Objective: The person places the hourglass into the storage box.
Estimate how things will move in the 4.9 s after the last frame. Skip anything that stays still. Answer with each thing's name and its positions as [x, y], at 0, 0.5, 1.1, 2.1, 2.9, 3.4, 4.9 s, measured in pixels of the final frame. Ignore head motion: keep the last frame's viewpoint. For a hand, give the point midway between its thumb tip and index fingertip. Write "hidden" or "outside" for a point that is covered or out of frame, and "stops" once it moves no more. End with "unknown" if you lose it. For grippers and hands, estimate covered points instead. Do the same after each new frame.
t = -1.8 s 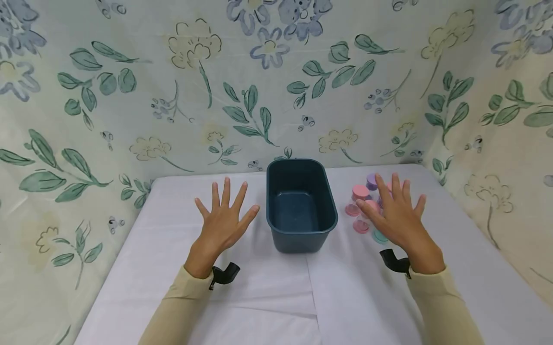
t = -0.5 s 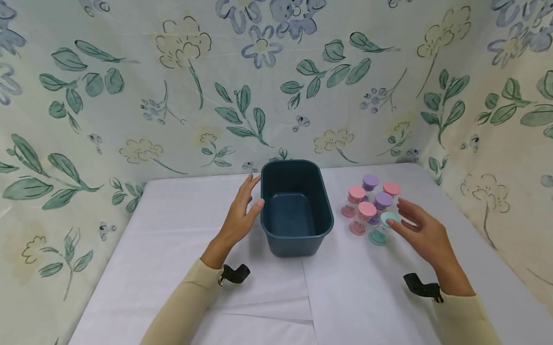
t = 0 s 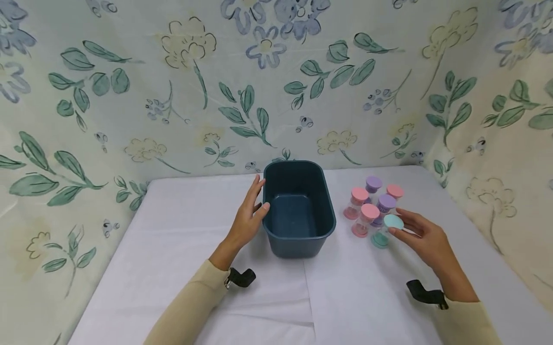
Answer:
mint green hourglass: [386, 231] [386, 231] [385, 230] [387, 228] [388, 219] [376, 208] [301, 201]
right hand: [399, 220] [399, 222] [398, 222] [403, 218] [404, 207] [393, 196] [312, 189]

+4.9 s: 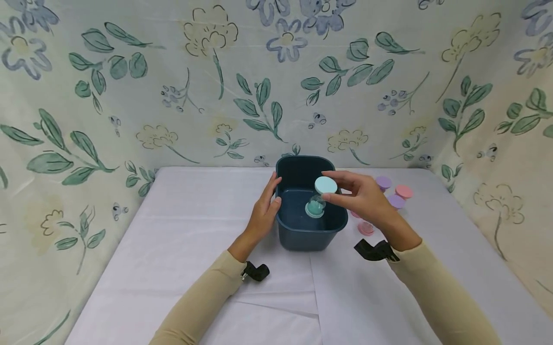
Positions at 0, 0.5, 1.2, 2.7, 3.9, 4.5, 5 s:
mint green hourglass: [320, 197] [307, 202] [299, 212] [293, 222] stops
right hand: [328, 186] [312, 195] [302, 208] [296, 221] [296, 219] [299, 212] [310, 202]

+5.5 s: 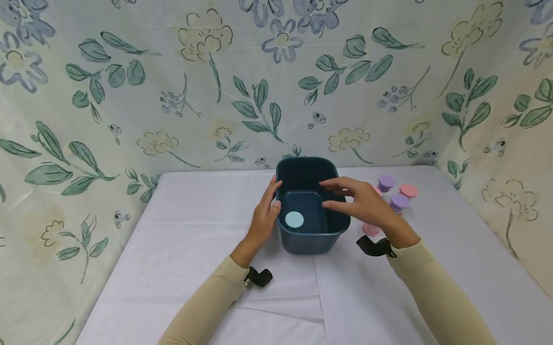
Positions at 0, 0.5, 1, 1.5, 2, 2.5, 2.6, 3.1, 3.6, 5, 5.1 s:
right hand: [328, 195] [354, 188] [387, 182] [404, 182] [411, 187] [410, 189] [410, 189] [418, 184] stops

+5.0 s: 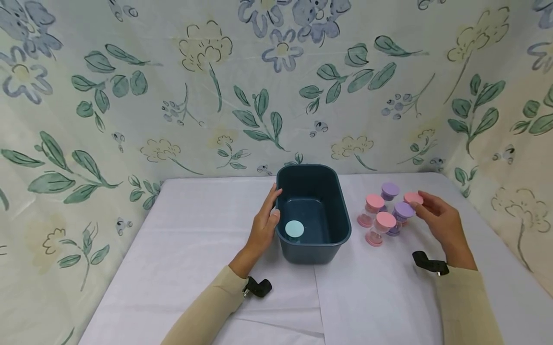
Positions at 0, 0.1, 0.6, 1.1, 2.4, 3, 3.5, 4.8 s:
pink hourglass: [410, 204] [410, 204] [409, 207] [410, 210] [419, 209] [432, 198] [421, 190] [366, 178]
right hand: [423, 196] [422, 196] [420, 198] [421, 200] [432, 201] [452, 189] [439, 176] [373, 165]

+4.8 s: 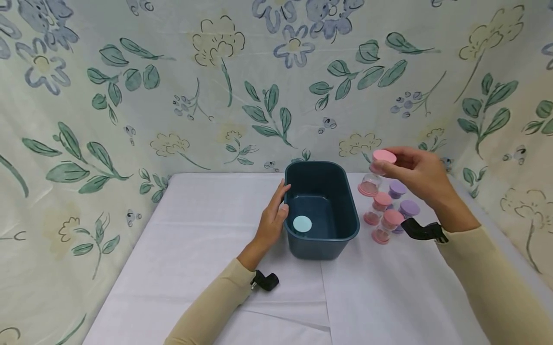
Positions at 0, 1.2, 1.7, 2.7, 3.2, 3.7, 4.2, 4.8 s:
pink hourglass: [376, 173] [326, 184] [315, 192] [306, 204] [305, 209] [303, 211] [300, 209] [300, 209]
right hand: [383, 160] [331, 176] [322, 184] [310, 199] [311, 204] [308, 208] stops

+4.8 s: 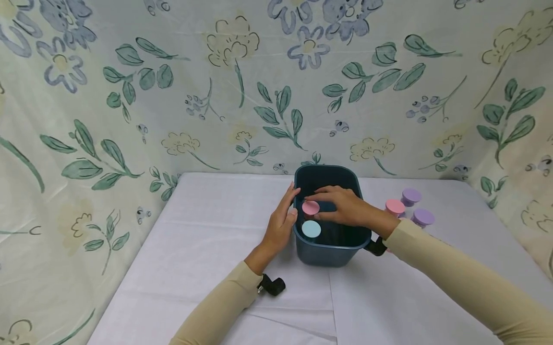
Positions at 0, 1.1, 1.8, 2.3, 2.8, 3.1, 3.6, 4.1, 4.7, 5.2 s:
right hand: [316, 209] [333, 202] [353, 198] [367, 200] [386, 204] [395, 210] [405, 218] [409, 222] [410, 227] [409, 227]

